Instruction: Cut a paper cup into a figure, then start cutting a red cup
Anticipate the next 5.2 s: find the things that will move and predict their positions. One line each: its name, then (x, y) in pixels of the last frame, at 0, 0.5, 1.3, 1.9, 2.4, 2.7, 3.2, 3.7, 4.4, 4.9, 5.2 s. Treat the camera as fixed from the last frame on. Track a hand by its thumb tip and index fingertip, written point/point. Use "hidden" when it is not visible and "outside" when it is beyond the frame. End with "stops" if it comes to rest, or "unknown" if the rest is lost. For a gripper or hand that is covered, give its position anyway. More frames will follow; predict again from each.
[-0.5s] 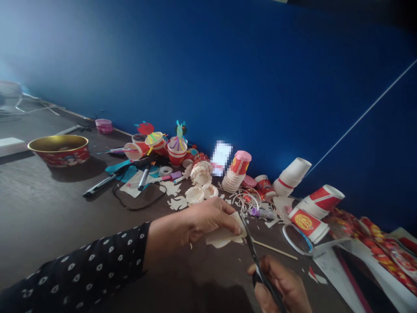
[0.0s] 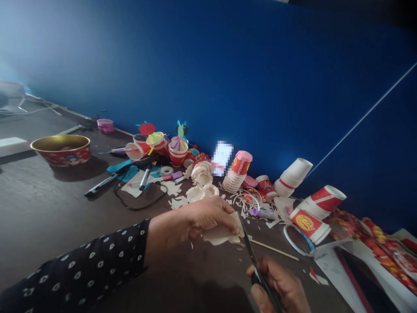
black-handled scissors: hidden (262, 253) (257, 256) (247, 253) (245, 251) (244, 249) (246, 251) stops
white paper cup piece: (225, 230) (237, 215) (237, 209) (232, 202) (232, 201) (235, 203) (238, 207) stops
left hand: (237, 232)/(240, 233) (236, 199)/(238, 208) (246, 217)/(242, 227) (241, 214)/(236, 216) (238, 215)/(233, 218) (238, 218)/(234, 220) (239, 223)/(235, 223) stops

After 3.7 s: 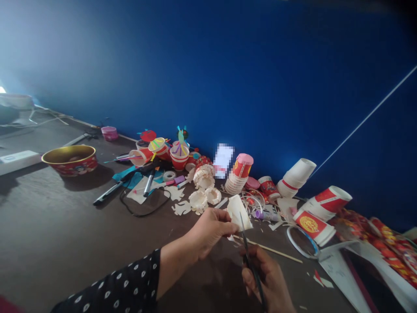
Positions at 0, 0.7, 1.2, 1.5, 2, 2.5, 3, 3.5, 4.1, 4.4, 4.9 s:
black-handled scissors: (248, 256) (248, 257) (249, 257) (249, 256) (249, 259) (249, 259) (250, 259) (251, 257) (258, 262) (259, 262) (263, 264)
white paper cup piece: (239, 214) (239, 216) (239, 216) (239, 216) (237, 217) (237, 216) (237, 217) (238, 218) (238, 223) (238, 224) (246, 239)
left hand: (240, 229)/(235, 232) (240, 231)/(237, 233) (240, 231)/(235, 232) (241, 230)/(236, 232) (238, 220)/(232, 222) (237, 220)/(231, 223) (237, 221)/(233, 221) (239, 222)/(238, 220) (242, 228)/(240, 226) (240, 221)/(240, 221) (250, 240)/(239, 239)
right hand: (239, 265)/(238, 259) (240, 266)/(240, 262) (242, 266)/(241, 264) (242, 265)/(242, 265) (242, 269)/(241, 268) (241, 268)/(242, 267) (243, 270)/(242, 266) (243, 270)/(244, 264) (256, 270)/(250, 262) (257, 271)/(251, 263) (263, 274)/(253, 266)

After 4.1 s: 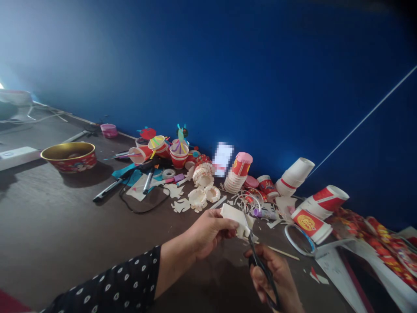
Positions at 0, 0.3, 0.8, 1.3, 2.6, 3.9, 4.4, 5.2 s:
black-handled scissors: (256, 258) (257, 259) (261, 260) (261, 267) (260, 265) (261, 254) (261, 257) (262, 257)
white paper cup piece: (237, 220) (237, 221) (244, 236) (250, 243) (251, 242) (245, 230) (250, 237) (251, 239)
left hand: (241, 225)/(238, 223) (239, 218)/(239, 218) (248, 237)/(237, 236) (254, 245)/(239, 247) (253, 245)/(240, 246) (246, 234)/(237, 233) (254, 243)/(241, 243) (254, 245)/(241, 245)
right hand: (253, 266)/(248, 259) (255, 267)/(249, 259) (261, 270)/(251, 262) (258, 271)/(245, 261) (253, 269)/(244, 261) (259, 264)/(250, 253) stops

